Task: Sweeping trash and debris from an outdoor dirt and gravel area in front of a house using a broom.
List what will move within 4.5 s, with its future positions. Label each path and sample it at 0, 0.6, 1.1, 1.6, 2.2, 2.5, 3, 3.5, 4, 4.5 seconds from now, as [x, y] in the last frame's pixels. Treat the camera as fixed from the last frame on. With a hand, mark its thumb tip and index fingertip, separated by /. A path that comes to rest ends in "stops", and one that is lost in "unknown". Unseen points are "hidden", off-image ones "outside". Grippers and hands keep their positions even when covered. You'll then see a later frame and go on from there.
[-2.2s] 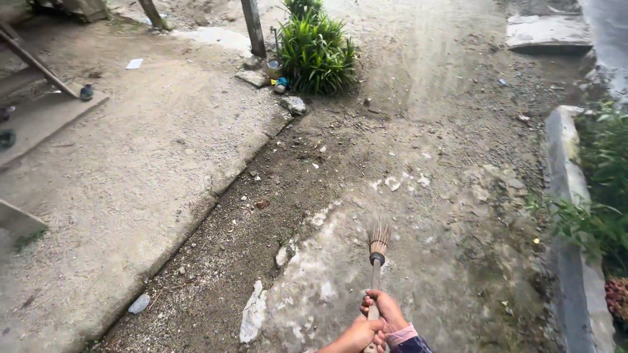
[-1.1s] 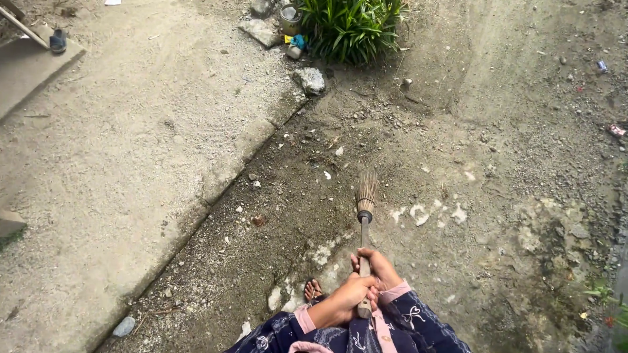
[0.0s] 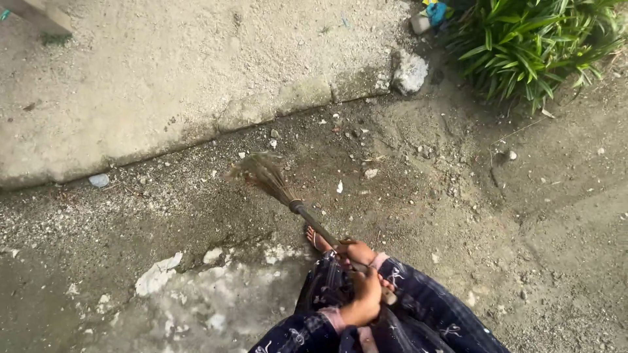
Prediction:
stick broom with wooden handle: [308, 218] [378, 192] [410, 157] [380, 174] [384, 162] [354, 169] [350, 158] [286, 163] [224, 191] [243, 119]
left hand: [373, 266]/[377, 274] [404, 230]/[401, 232] [456, 199]/[457, 205] [461, 206]/[464, 213] [427, 191]/[429, 197] [437, 196]/[424, 205] [378, 186]/[380, 189] [352, 179]/[355, 184] [269, 188]/[271, 188] [256, 146]/[257, 148]
right hand: [335, 249]/[334, 254] [375, 215]/[373, 218] [419, 180]/[419, 183] [410, 193]/[405, 192] [396, 184]/[394, 188] [397, 190]/[385, 184] [357, 182]/[357, 184] [309, 176]/[310, 178] [245, 199]/[249, 197] [255, 141]/[260, 143]

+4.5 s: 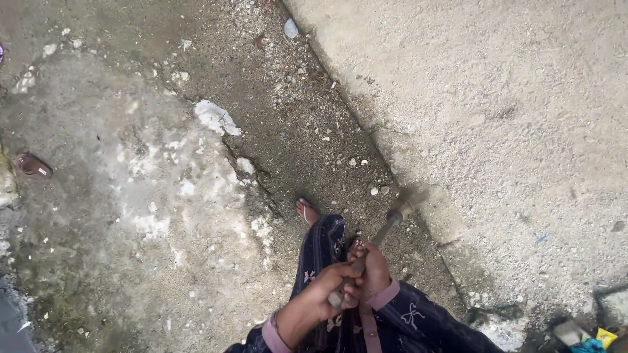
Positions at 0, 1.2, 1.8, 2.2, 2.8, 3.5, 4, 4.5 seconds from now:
stick broom with wooden handle: [385, 229] [346, 130] [328, 105] [260, 95] [234, 85] [246, 51] outside outside
left hand: [355, 271]/[354, 267] [324, 159]/[321, 164] [312, 148]/[311, 151] [275, 145]/[275, 146] [243, 123]/[245, 125] [237, 65]/[238, 65] [192, 9]/[196, 10] outside/[209, 1]
right hand: [365, 239]/[363, 247] [328, 150]/[328, 153] [315, 128]/[317, 129] [270, 128]/[268, 130] [237, 109]/[239, 112] [246, 73]/[246, 77] [211, 26]/[212, 29] outside

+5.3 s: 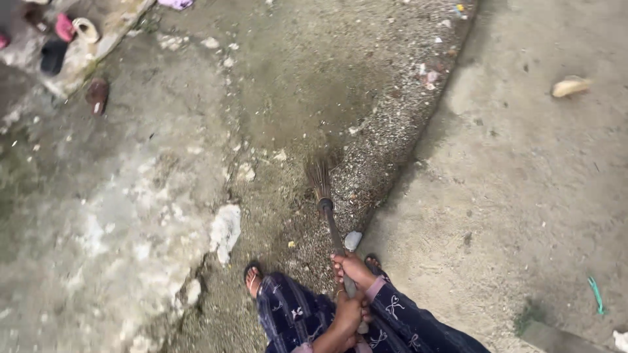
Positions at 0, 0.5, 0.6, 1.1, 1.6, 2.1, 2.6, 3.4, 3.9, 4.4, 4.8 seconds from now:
stick broom with wooden handle: [332, 226] [306, 308] [312, 317] [355, 254] [370, 284] [434, 203] [440, 245] [465, 175] [413, 190] [406, 150] [371, 142]
left hand: [362, 291]/[357, 287] [377, 329]/[378, 333] [377, 321]/[384, 324] [404, 332]/[407, 337] [426, 288]/[435, 293] [492, 246]/[493, 247] [498, 243]/[503, 248] [517, 182]/[525, 185] [488, 219]/[491, 224] [449, 174]/[452, 178] [428, 188]/[421, 187]
right hand: [329, 255]/[332, 257] [335, 326]/[338, 324] [340, 326]/[346, 325] [371, 295]/[371, 293] [391, 292]/[393, 294] [445, 231]/[445, 231] [453, 252]/[458, 255] [475, 187]/[477, 190] [437, 221]/[429, 215] [415, 177]/[414, 179] [387, 185]/[385, 180]

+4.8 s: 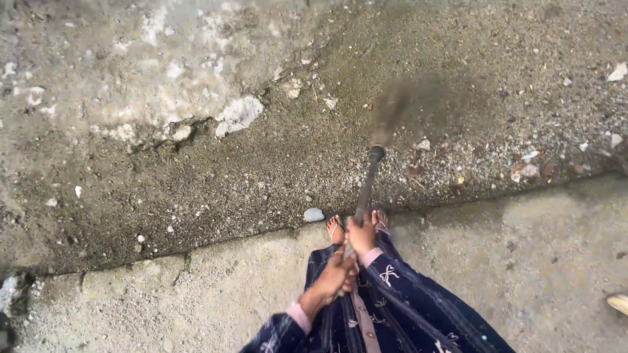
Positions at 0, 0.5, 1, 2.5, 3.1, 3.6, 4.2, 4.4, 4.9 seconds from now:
stick broom with wooden handle: [371, 175] [337, 166] [318, 149] [416, 251] [485, 238] [515, 228] [517, 272] [581, 259] [599, 245]
crumpled pale pink wrapper: [528, 171] [528, 171] [528, 171] [528, 171] [528, 171] [528, 171] [528, 171] [528, 171] [566, 166]
left hand: [355, 256]/[356, 248] [340, 224]/[341, 228] [345, 212]/[335, 206] [469, 304]/[466, 308] [465, 322]/[465, 320] [525, 285]/[522, 287] [585, 326]/[586, 330] [624, 326]/[627, 332] outside
right hand: [349, 216]/[353, 210] [324, 200]/[325, 199] [322, 186]/[323, 176] [429, 279]/[426, 278] [446, 269]/[458, 260] [495, 249]/[499, 241] [525, 295]/[518, 285] [570, 285]/[566, 274] [578, 289]/[579, 273]

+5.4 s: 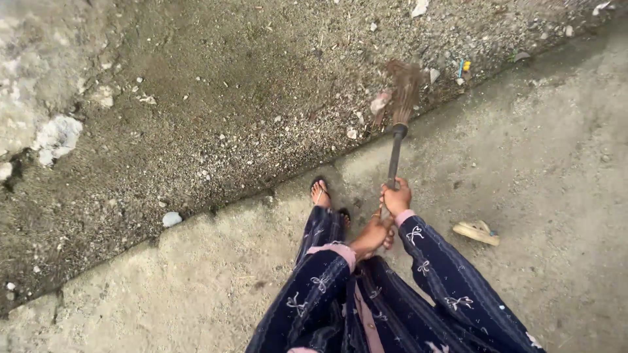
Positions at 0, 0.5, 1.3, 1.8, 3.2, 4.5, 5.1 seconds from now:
stick broom with wooden handle: [395, 153] [368, 194] [499, 112] [602, 58] [442, 87] outside outside
crumpled pale pink wrapper: [380, 102] [416, 76] [497, 14] outside [466, 28] stops
left hand: [393, 221]/[394, 225] [450, 231]/[449, 234] [570, 180]/[566, 182] outside [506, 120]/[506, 124] outside outside/[605, 16]
right hand: [382, 191]/[388, 180] [391, 216]/[386, 205] [516, 155]/[511, 141] [580, 115]/[582, 102] [462, 109]/[453, 103] [591, 17]/[595, 11] [589, 1]/outside

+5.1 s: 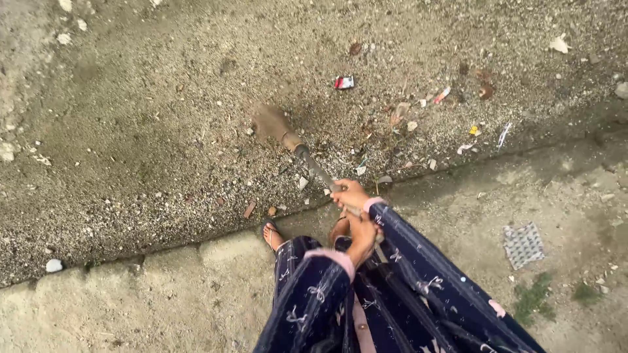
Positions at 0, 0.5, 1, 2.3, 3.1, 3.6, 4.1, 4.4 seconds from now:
stick broom with wooden handle: [316, 169] [410, 156] [310, 245] [421, 255] [484, 244] [422, 262] [572, 165] [548, 165]
left hand: [367, 210]/[354, 208] [392, 234]/[393, 219] [371, 276]/[373, 280] [444, 340]/[443, 339] [507, 308]/[506, 310] [503, 304]/[490, 300] [617, 236]/[611, 234] [615, 249]/[604, 240]
right hand: [336, 194]/[335, 182] [390, 186]/[395, 182] [330, 257]/[330, 260] [404, 278]/[406, 280] [474, 264]/[471, 266] [446, 282]/[446, 283] [552, 198]/[551, 197] [530, 203]/[529, 196]

